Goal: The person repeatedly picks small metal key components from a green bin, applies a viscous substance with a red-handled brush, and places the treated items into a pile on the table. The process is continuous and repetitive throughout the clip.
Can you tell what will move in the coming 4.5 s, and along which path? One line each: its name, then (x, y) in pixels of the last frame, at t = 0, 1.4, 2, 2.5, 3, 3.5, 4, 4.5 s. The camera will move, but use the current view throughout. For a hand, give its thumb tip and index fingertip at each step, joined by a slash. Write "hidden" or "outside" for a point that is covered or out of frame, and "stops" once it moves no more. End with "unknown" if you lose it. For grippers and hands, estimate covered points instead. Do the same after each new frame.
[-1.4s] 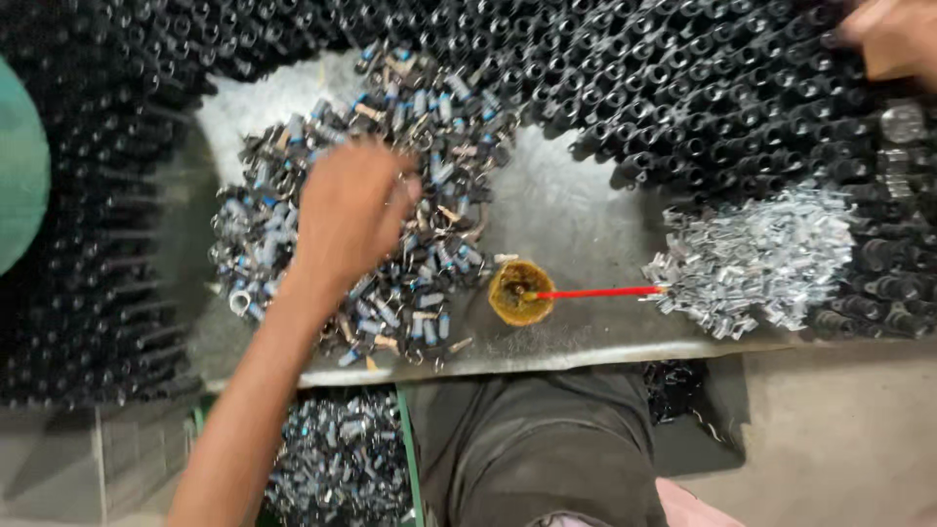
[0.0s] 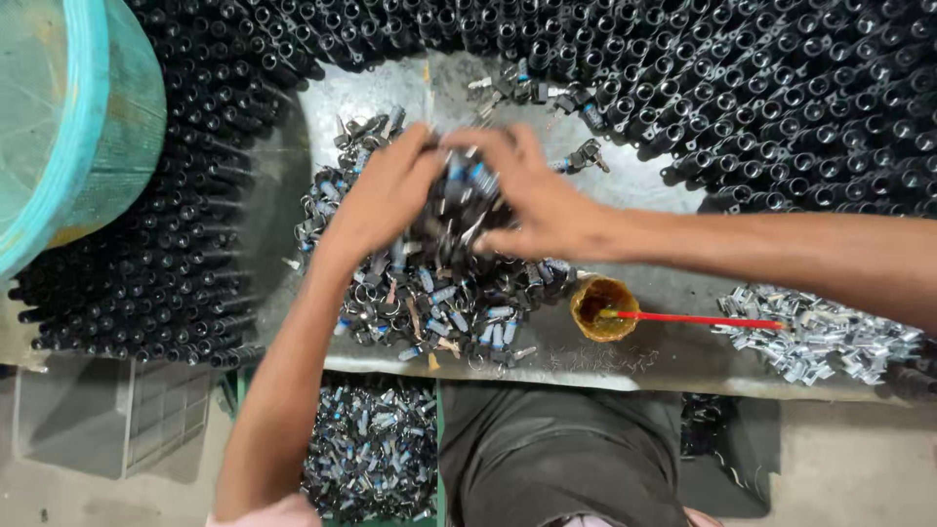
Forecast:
bunch of lock cylinders with keys: (457, 198) (509, 159) hidden hidden hidden hidden hidden hidden
grey lock cylinder with keys: hidden hidden hidden hidden (525, 160) (507, 363) (529, 393) (544, 396)
left hand: (436, 158)/(429, 152) (501, 137)/(499, 119) (578, 98)/(579, 106) (543, 178)/(553, 168) (529, 162)/(516, 148) (515, 366)/(513, 354) (531, 395)/(540, 387) (549, 408)/(556, 394)
right hand: (481, 244)/(455, 139) (577, 183)/(546, 139) (616, 78)/(559, 114) (893, 163)/(848, 146) outside/(919, 271) (673, 392)/(672, 352) (664, 394)/(658, 360) (660, 405)/(654, 391)

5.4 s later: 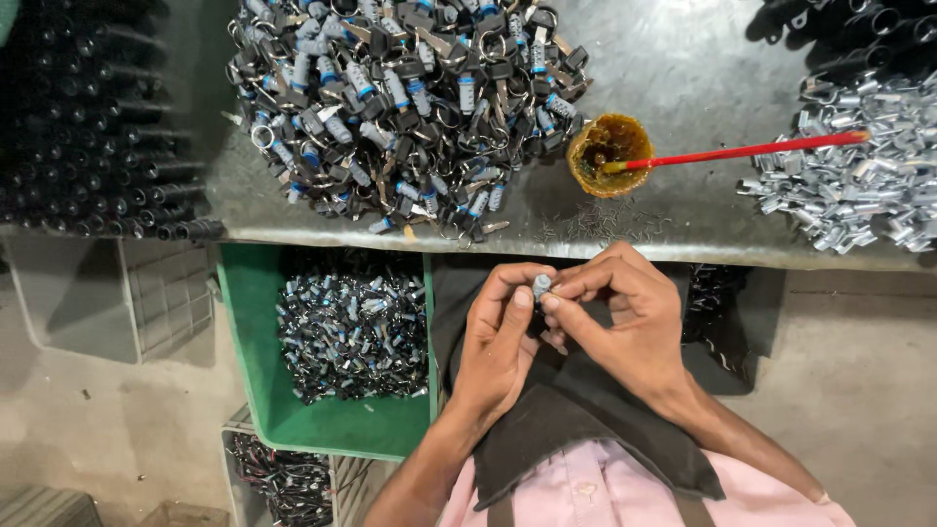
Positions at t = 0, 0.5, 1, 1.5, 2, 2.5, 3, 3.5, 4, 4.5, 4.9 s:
red-handled brush: (735, 152) (735, 152) (735, 152) (773, 197) (750, 130) (750, 130) (750, 130) (750, 130) (750, 130) (750, 130) (718, 153)
grey lock cylinder with keys: (540, 290) (543, 287) (550, 251) (565, 203) hidden hidden hidden hidden hidden hidden hidden
grey lock cylinder with keys: hidden hidden hidden hidden hidden hidden (414, 239) (507, 274) (526, 279) (543, 289) (546, 218)
left hand: (521, 290)/(542, 277) (522, 287)/(549, 276) (536, 268)/(542, 251) (545, 214)/(563, 206) (367, 318)/(355, 313) (504, 209)/(482, 207) (406, 226)/(419, 217) (501, 281)/(512, 264) (517, 283)/(531, 270) (533, 289)/(554, 275) (530, 232)/(541, 221)
right hand: (550, 298)/(558, 289) (559, 297)/(565, 287) (691, 193)/(731, 149) (762, 192)/(756, 195) (560, 292)/(552, 258) (522, 267)/(519, 221) (517, 265)/(516, 219) (538, 283)/(544, 273) (546, 288)/(550, 278) (568, 294)/(590, 255) (692, 167)/(700, 145)

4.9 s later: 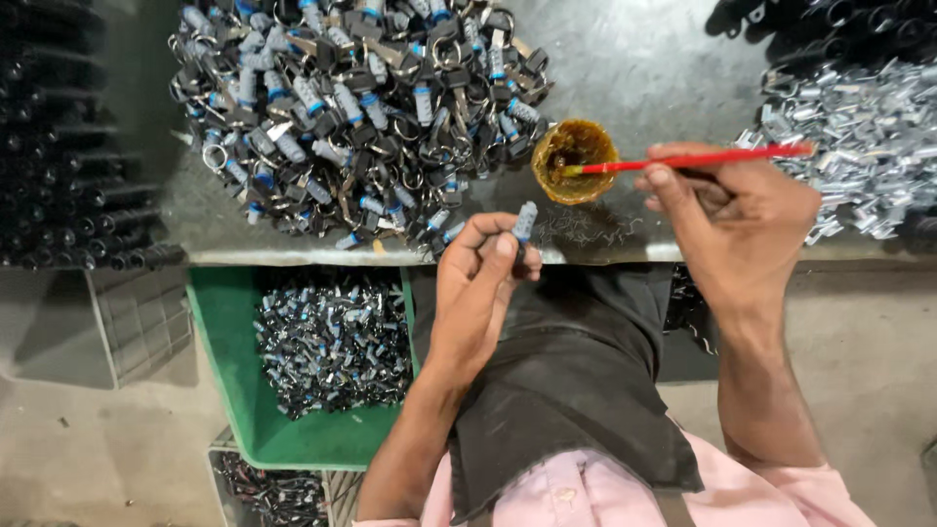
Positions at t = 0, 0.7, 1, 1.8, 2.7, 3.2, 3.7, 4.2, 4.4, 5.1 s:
red-handled brush: (691, 160) (697, 198) stops
grey lock cylinder with keys: (524, 225) (469, 364) hidden hidden hidden hidden hidden hidden hidden hidden
grey lock cylinder with keys: (463, 228) (463, 228) (463, 228) (485, 216) (303, 317) (459, 307) (489, 289) (504, 290) (507, 288) (510, 267)
left hand: (508, 241)/(519, 229) (454, 359)/(469, 342) (413, 299)/(405, 280) (478, 220)/(476, 202) (313, 310)/(324, 292) (444, 299)/(485, 284) (482, 297)/(499, 266) (495, 300)/(507, 281) (498, 299)/(509, 279) (498, 278)/(505, 262)
right hand: (668, 172)/(675, 149) (639, 266)/(640, 238) (543, 274)/(536, 240) (525, 277)/(523, 267) (560, 277)/(572, 275) (500, 318)/(505, 308) (519, 302)/(526, 293) (524, 302)/(532, 290) (527, 300)/(533, 289) (641, 226)/(674, 187)

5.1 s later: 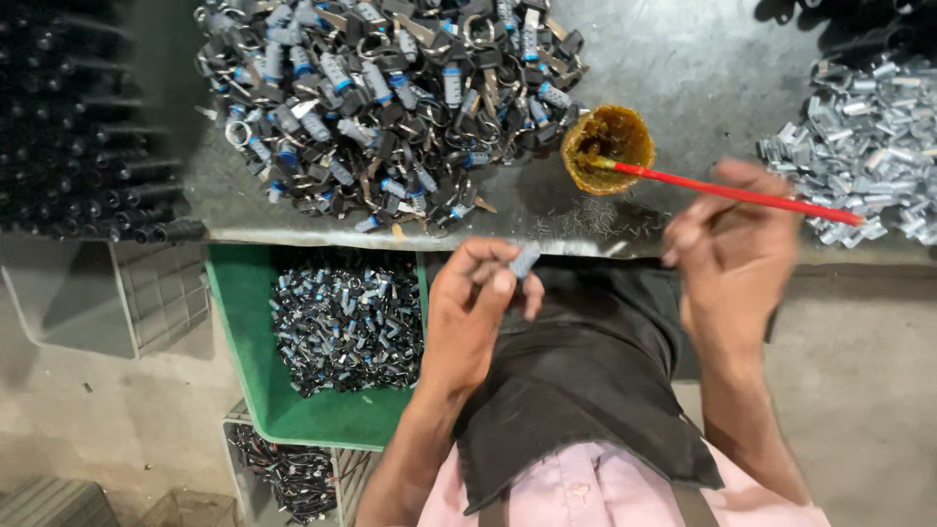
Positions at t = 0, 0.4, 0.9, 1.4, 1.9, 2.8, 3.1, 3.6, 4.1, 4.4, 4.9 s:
red-handled brush: (728, 192) (782, 213) (723, 181) (723, 181) (723, 181) (723, 181) (742, 182) (773, 219) (758, 110) stops
grey lock cylinder with keys: (523, 262) (557, 200) (439, 364) hidden hidden hidden hidden hidden hidden hidden hidden
grey lock cylinder with keys: (458, 211) (458, 211) (458, 211) (468, 220) (483, 285) (524, 306) (538, 267) (549, 214) hidden hidden hidden
left hand: (510, 274)/(517, 257) (529, 212)/(550, 206) (439, 339)/(450, 330) (474, 222)/(462, 211) (480, 287)/(499, 275) (520, 307)/(536, 287) (522, 287)/(523, 267) (526, 228)/(541, 221) (421, 294)/(411, 285) (471, 169)/(469, 163) (450, 226)/(465, 197)
right hand: (660, 222)/(695, 181) (780, 196)/(769, 195) (602, 289)/(600, 261) (526, 266)/(522, 226) (529, 285)/(530, 277) (560, 304)/(585, 254) (703, 181)/(712, 164) (775, 209)/(763, 204) (631, 244)/(636, 218) (541, 280)/(532, 249) (538, 264)/(520, 239)

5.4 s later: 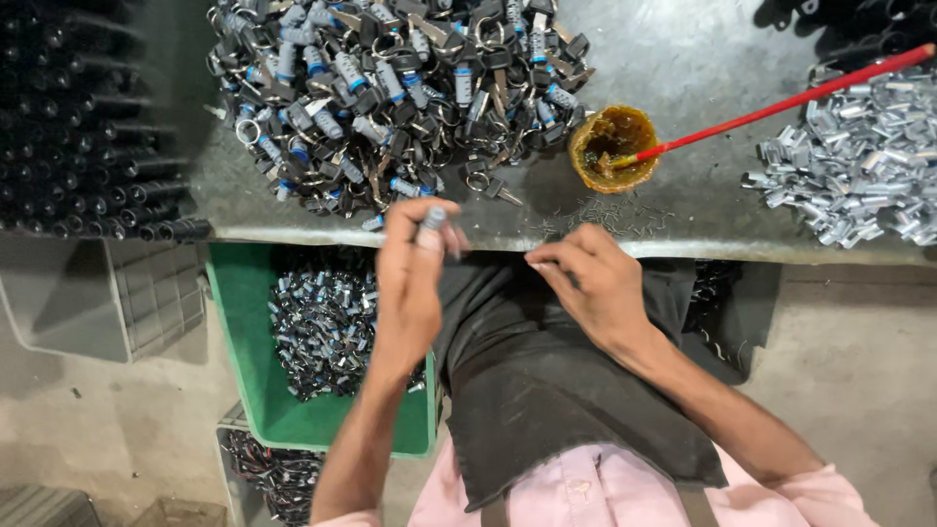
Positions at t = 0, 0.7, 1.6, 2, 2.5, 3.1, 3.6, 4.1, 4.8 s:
red-handled brush: (776, 107) (776, 107) (776, 107) (776, 107) (776, 107) (793, 185) (762, 69) stops
grey lock cylinder with keys: (433, 221) (500, 250) (532, 264) (539, 267) (558, 279) (578, 189) (517, 238) hidden hidden
left hand: (450, 236)/(464, 222) (516, 250)/(506, 251) (529, 281)/(514, 265) (533, 281)/(521, 272) (549, 284)/(538, 278) (570, 217)/(563, 200) (507, 267)/(496, 253) (479, 205)/(467, 174) (459, 221)/(441, 211)
right hand: (537, 265)/(536, 252) (534, 268)/(537, 255) (549, 274)/(563, 268) (557, 278)/(571, 269) (597, 270)/(619, 214) (789, 172)/(787, 160) (658, 231)/(666, 203) (497, 260)/(486, 229) (515, 258)/(500, 236)

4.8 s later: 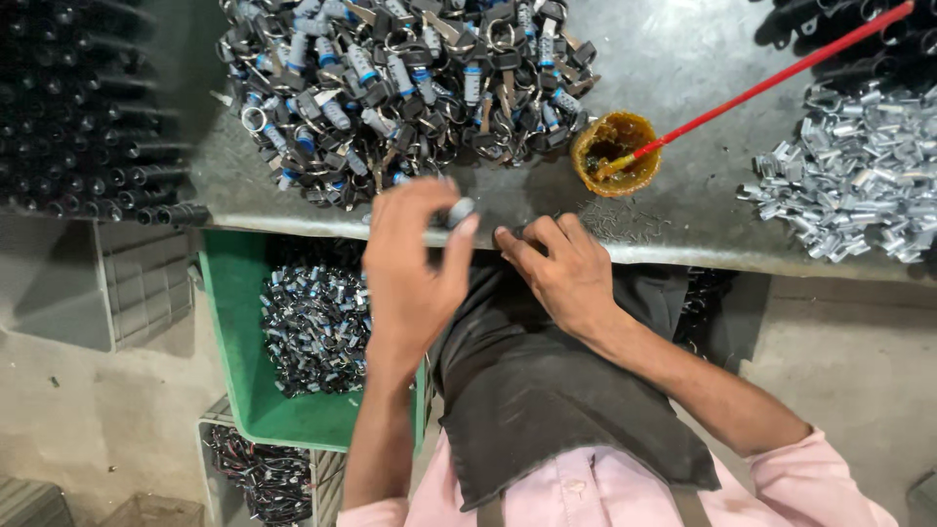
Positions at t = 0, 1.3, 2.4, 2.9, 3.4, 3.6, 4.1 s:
red-handled brush: (758, 89) (760, 162) (753, 155) stops
grey lock cylinder with keys: (458, 214) (550, 239) hidden hidden hidden hidden hidden
grey lock cylinder with keys: hidden hidden (419, 226) (446, 262) hidden hidden hidden
grey lock cylinder with keys: hidden hidden hidden hidden (518, 193) (474, 210) (480, 217)
left hand: (465, 220)/(448, 210) (534, 255)/(537, 239) (413, 238)/(397, 223) (442, 246)/(451, 240) (517, 195)/(509, 179) (472, 214)/(468, 196) (465, 220)/(474, 204)
right hand: (514, 262)/(501, 239) (709, 153)/(717, 139) (536, 270)/(530, 238) (545, 268)/(542, 255) (564, 276)/(567, 271) (554, 278)/(553, 275) (553, 277)/(548, 280)

